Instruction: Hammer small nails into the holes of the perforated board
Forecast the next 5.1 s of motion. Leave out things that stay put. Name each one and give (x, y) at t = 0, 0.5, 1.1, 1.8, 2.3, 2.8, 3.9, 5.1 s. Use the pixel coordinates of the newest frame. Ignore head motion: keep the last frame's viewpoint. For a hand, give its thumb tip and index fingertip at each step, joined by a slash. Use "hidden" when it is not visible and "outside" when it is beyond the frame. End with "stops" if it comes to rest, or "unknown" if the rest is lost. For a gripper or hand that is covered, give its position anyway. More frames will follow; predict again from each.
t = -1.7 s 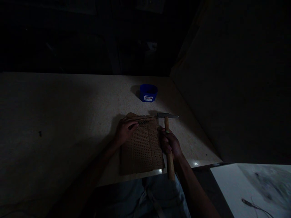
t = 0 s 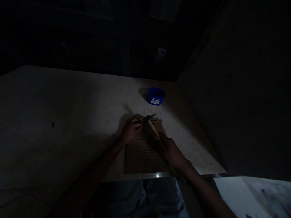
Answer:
wooden-handled hammer: (161, 141) (158, 142) (179, 147) (180, 152) (178, 150) (178, 149) stops
small dark nail: (53, 125) (53, 125) (53, 125) (53, 125) (79, 119) (107, 112) (142, 123) (143, 124)
left hand: (142, 126)/(143, 127) (142, 126)/(143, 128) (143, 126)/(143, 126) (77, 123)/(74, 118) (56, 125)/(54, 127) (106, 111)/(106, 111) (143, 123)/(141, 122) (140, 123)/(143, 123)
right hand: (154, 137)/(152, 140) (153, 138)/(151, 140) (178, 136)/(174, 138) (176, 137)/(174, 139) (174, 137)/(172, 139) (174, 135)/(172, 138) stops

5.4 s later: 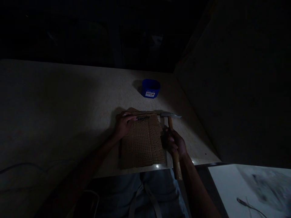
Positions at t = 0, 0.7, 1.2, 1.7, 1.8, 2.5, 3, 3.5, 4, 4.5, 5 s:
wooden-handled hammer: (174, 140) (173, 140) (159, 135) (156, 133) (155, 134) (153, 135) (154, 137) (176, 150) (182, 151) (194, 156) (195, 158)
perforated brown cardboard: (141, 140) (141, 140) (141, 140) (141, 140) (141, 140) (141, 140) (141, 140) (141, 140) (140, 140) (158, 134) (174, 131)
left hand: (135, 118)/(138, 118) (136, 118)/(138, 119) (133, 119)/(137, 119) (135, 119)/(138, 120) (135, 120)/(137, 121) (136, 121)/(137, 121) (135, 121)/(136, 121) (135, 121)/(136, 121) (130, 127)/(126, 116) (153, 129)/(145, 116) unknown
right hand: (171, 129)/(167, 131) (170, 129)/(167, 131) (154, 133)/(151, 135) (149, 129)/(147, 132) (147, 130)/(147, 133) (147, 131)/(146, 134) (149, 135)/(148, 137) (173, 141)/(169, 144) (182, 150)/(176, 144) (198, 161)/(188, 148) (199, 164)/(191, 149)

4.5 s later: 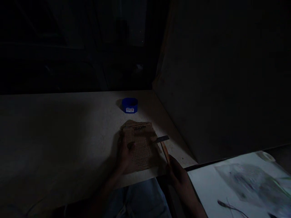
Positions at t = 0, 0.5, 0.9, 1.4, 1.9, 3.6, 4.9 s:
wooden-handled hammer: (169, 162) (170, 164) (147, 151) (142, 143) stops
perforated brown cardboard: (139, 147) (154, 141) (165, 137) (165, 137) (165, 137) (164, 138) (48, 192)
right hand: (167, 165)/(162, 155) (169, 168)/(164, 155) (145, 151)/(142, 143) (139, 138)/(139, 134) (141, 136)/(139, 134) (179, 138)/(178, 138) (74, 176)/(75, 169)

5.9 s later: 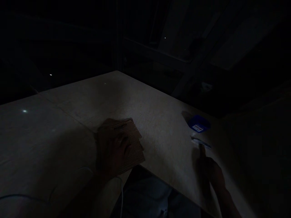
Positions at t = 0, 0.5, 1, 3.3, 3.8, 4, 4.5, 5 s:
wooden-handled hammer: (206, 167) (166, 136) (145, 131) (139, 131) stops
right hand: (201, 158)/(201, 161) (163, 133)/(161, 132) (142, 127)/(141, 126) (123, 127)/(115, 119) (125, 126)/(116, 121) (124, 126)/(117, 120) (122, 127)/(116, 122) (125, 126)/(117, 125)

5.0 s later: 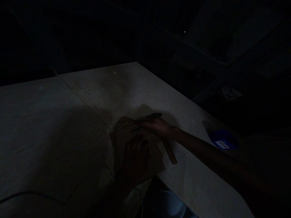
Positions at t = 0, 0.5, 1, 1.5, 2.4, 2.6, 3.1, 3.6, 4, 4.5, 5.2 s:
small dark nail: hidden hidden hidden hidden hidden hidden hidden (146, 114) (142, 113) stops
right hand: (145, 127)/(137, 126) (143, 127)/(139, 123) (146, 128)/(139, 129) (144, 129)/(140, 124) (146, 130)/(142, 131) (145, 128)/(141, 128) (146, 127)/(141, 129) (148, 116)/(145, 115) (144, 113)/(140, 112) (137, 129)/(138, 126) (141, 128)/(132, 123)

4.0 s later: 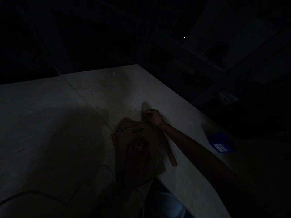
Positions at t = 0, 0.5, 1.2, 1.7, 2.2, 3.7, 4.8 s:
right hand: (145, 115)/(141, 114) (139, 130)/(139, 128) (142, 130)/(133, 124) (143, 129)/(134, 126) (142, 130)/(133, 130) (146, 121)/(141, 119) (137, 132)/(135, 133)

